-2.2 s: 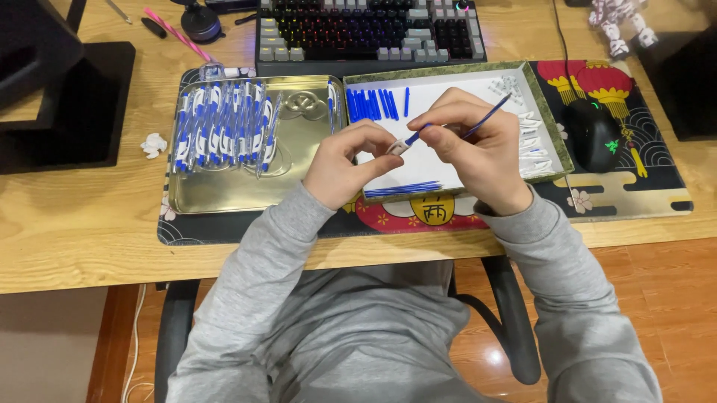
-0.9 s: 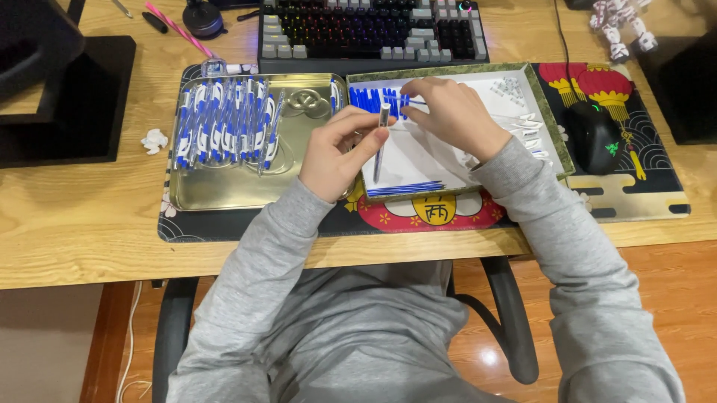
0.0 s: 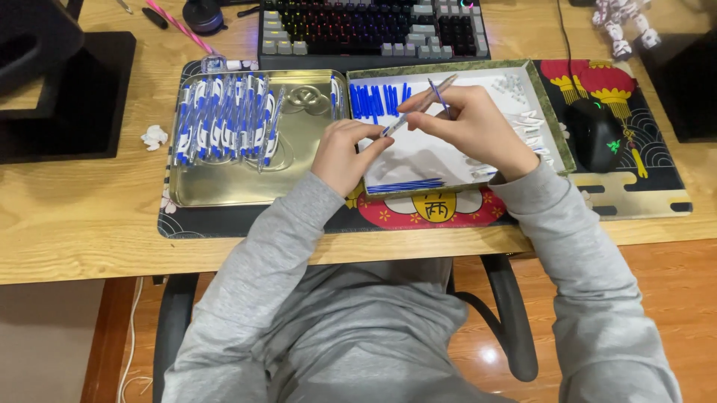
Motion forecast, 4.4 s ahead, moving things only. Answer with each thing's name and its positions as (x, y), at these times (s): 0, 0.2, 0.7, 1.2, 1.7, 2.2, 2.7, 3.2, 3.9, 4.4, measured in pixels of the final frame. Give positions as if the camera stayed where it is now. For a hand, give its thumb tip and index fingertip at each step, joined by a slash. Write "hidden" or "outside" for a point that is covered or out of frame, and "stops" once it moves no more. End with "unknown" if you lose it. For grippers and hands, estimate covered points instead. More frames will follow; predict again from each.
thin blue ink refill: (439, 97) (467, 65) (422, 107) (510, 48) (513, 69) (535, 79) (565, 94) (551, 104) (491, 89) (477, 86)
clear pen barrel with white clip: (418, 107) (439, 72) (408, 85) (507, 36) (516, 67) (527, 74) (516, 89) (521, 92) (499, 114) (483, 107)
thin blue ink refill: hidden (392, 122) (381, 125) (396, 166) (399, 177) (407, 182) (410, 181) hidden hidden hidden
left hand: (391, 141)/(389, 136) (387, 141)/(389, 133) (379, 139)/(375, 131) (404, 175)/(398, 166) (403, 173)/(398, 180) (404, 176)/(396, 184) (407, 176)/(400, 182) (412, 192)/(404, 190) stops
right hand: (409, 116)/(409, 125) (424, 82)/(424, 86) (394, 112)/(386, 104) (508, 65)/(510, 70) (521, 81)/(540, 87) (538, 88)/(521, 76) (531, 106)/(529, 105) (525, 123)/(528, 75) (486, 109)/(493, 113) (474, 108)/(484, 113)

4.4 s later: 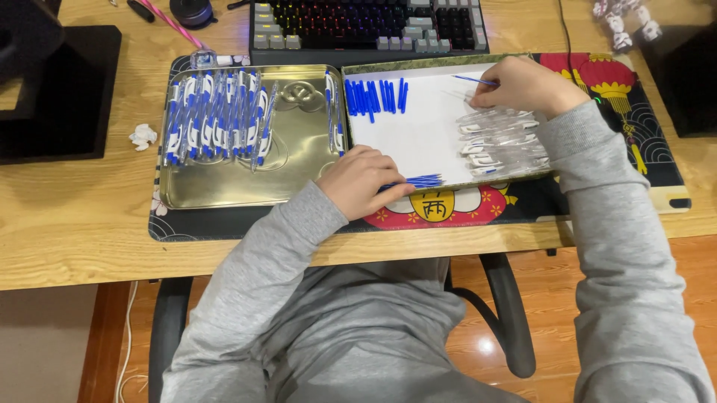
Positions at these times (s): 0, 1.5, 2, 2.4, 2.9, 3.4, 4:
thin blue ink refill: (476, 81) (482, 90) (416, 76) (427, 105) (483, 53) (458, 76) (448, 49)
clear pen barrel with white clip: (267, 128) (275, 104) (297, 98) (362, 58) (364, 82) (381, 139) (375, 132)
left hand: (410, 192)/(401, 187) (283, 124)/(281, 123) (293, 114)/(291, 85) (358, 87)/(352, 44) (302, 72)/(357, 69) (385, 109)/(401, 113) (377, 102)/(380, 102)
right hand: (473, 104)/(483, 109) (470, 100)/(474, 101) (415, 87)/(405, 90) (384, 111)/(371, 97) (422, 79)/(412, 65) (404, 103)/(393, 77) (434, 68)/(399, 70)

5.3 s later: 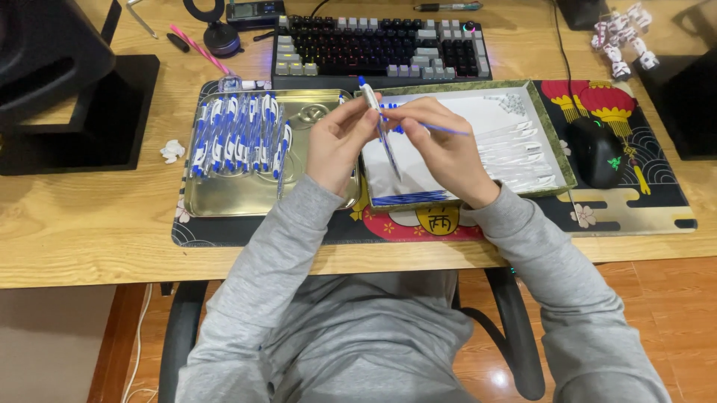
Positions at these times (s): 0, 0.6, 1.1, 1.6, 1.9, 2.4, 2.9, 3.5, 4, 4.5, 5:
thin blue ink refill: (431, 127) (444, 116) (458, 88) (469, 85) (514, 53) (426, 116) (433, 124) (458, 87) (446, 93) (444, 100) (443, 101)
clear pen barrel with white clip: (382, 132) (383, 134) (386, 139) (400, 162) (375, 137) (353, 125) (378, 117) (432, 89) (420, 96) stops
short blue pen plunger: (362, 82) (372, 90) (377, 88) (425, 113) (460, 75) (425, 119) stops
left hand: (378, 112)/(377, 96) (382, 121)/(381, 101) (385, 120)/(384, 105) (415, 150)/(409, 129) (376, 119)/(388, 113) (351, 106)/(365, 96) (357, 107)/(347, 91) (399, 140)/(402, 142) (412, 157)/(410, 156) stops
right hand: (403, 119)/(385, 111) (417, 116)/(392, 123) (452, 79)/(415, 103) (436, 96)/(425, 96) (481, 60)/(467, 58) (430, 129)/(425, 113) (417, 143)/(399, 126) (428, 97)/(428, 110) (420, 107)/(413, 100) (419, 113)/(414, 107) (419, 113)/(413, 108)

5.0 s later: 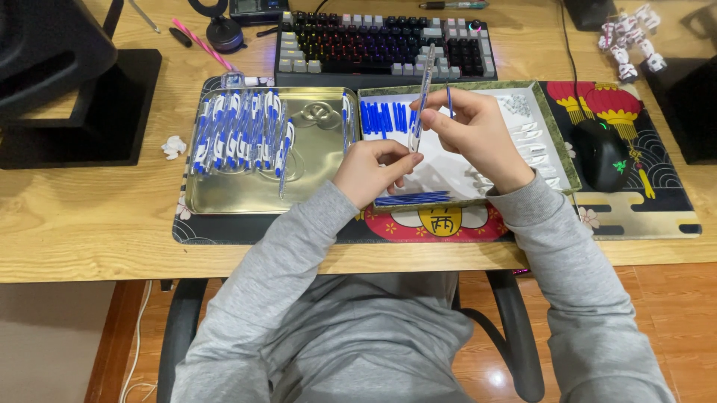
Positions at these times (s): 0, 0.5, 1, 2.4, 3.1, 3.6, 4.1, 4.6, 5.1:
thin blue ink refill: (449, 101) (476, 80) (536, 51) (478, 88) (522, 83) (488, 118) (459, 114) (447, 119) (520, 95)
clear pen barrel with white clip: (422, 97) (452, 76) (513, 59) (479, 87) (494, 109) (474, 144) (440, 138) (453, 150) (504, 102)
thin blue ink refill: hidden (425, 139) (427, 109) (390, 81) (414, 177) (426, 192) (430, 196) (430, 196) hidden
left hand: (417, 159)/(415, 161) (421, 163)/(417, 168) (415, 154)/(413, 161) (385, 132)/(385, 138) (386, 189)/(370, 187) (430, 207)/(418, 198) (430, 210)/(419, 202) stops
right hand: (425, 113)/(419, 107) (443, 93)/(443, 91) (507, 57)/(503, 55) (480, 107)/(483, 115) (516, 91)/(539, 111) (483, 137)/(496, 134) (454, 127)/(462, 127) (444, 138)/(462, 141) (515, 119)/(511, 126)

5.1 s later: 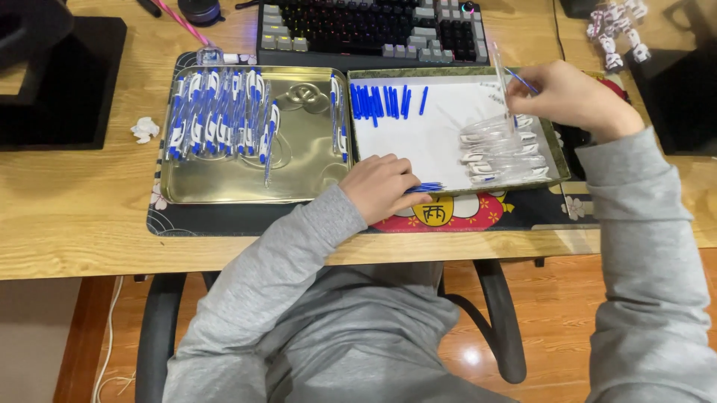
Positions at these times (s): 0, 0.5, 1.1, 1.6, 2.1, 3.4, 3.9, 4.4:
thin blue ink refill: (520, 81) (527, 123) (497, 112) (454, 96) (450, 95) (419, 168) (458, 117) (504, 79)
clear pen barrel with white clip: (503, 87) (498, 125) (491, 126) hidden hidden hidden hidden hidden
clear pen barrel with white clip: (270, 140) (270, 140) hidden hidden (293, 101) (363, 112) (399, 118) (404, 143)
short blue pen plunger: hidden hidden hidden hidden hidden (328, 94) (361, 104) (398, 103)
left hand: (426, 201)/(411, 190) (427, 197)/(418, 184) (311, 121)/(296, 110) (279, 121)/(274, 121) (293, 106)/(290, 93) (360, 93)/(361, 98) (394, 118)/(390, 96) (411, 134)/(405, 120)
right hand: (515, 106)/(510, 112) (521, 144)/(520, 142) (492, 121)/(493, 116) (440, 102)/(435, 102) (436, 98)/(432, 103) (392, 145)/(380, 127) (443, 111)/(411, 112) (484, 80)/(449, 67)

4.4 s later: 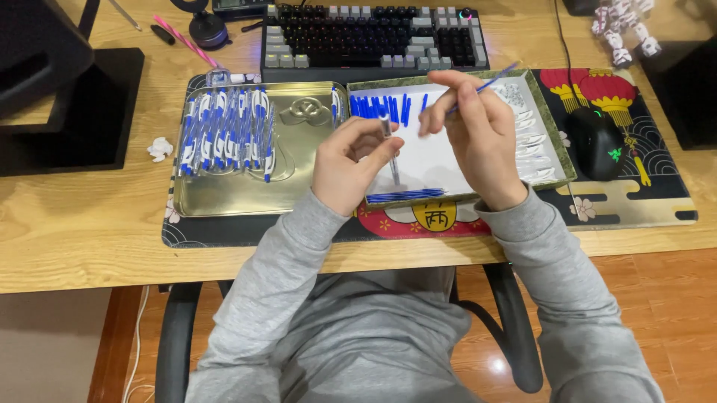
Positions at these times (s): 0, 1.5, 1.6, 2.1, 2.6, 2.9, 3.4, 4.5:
thin blue ink refill: (484, 85) (449, 89) (440, 99) (409, 136) (469, 84) (464, 85) (572, 12) (516, 79)
clear pen barrel with white clip: (391, 151) (345, 123) (349, 123) (371, 137) (397, 108) (436, 91) (508, 24) (512, 70)
short blue pen plunger: (383, 113) hidden (440, 108) (429, 109) stops
thin blue ink refill: hidden hidden hidden hidden hidden hidden (420, 108) (419, 191)
left hand: (400, 142)/(394, 129) (344, 112)/(359, 102) (347, 114)/(361, 111) (373, 119)/(374, 98) (352, 115)/(355, 105) (396, 147)/(398, 140) (399, 151)/(402, 149) (397, 179)/(392, 170)
right hand: (464, 88)/(430, 77) (447, 105)/(444, 108) (443, 116)/(442, 114) (391, 151)/(376, 143) (434, 111)/(428, 97) (426, 103)/(418, 101) (526, 7)/(513, 12) (519, 92)/(540, 100)

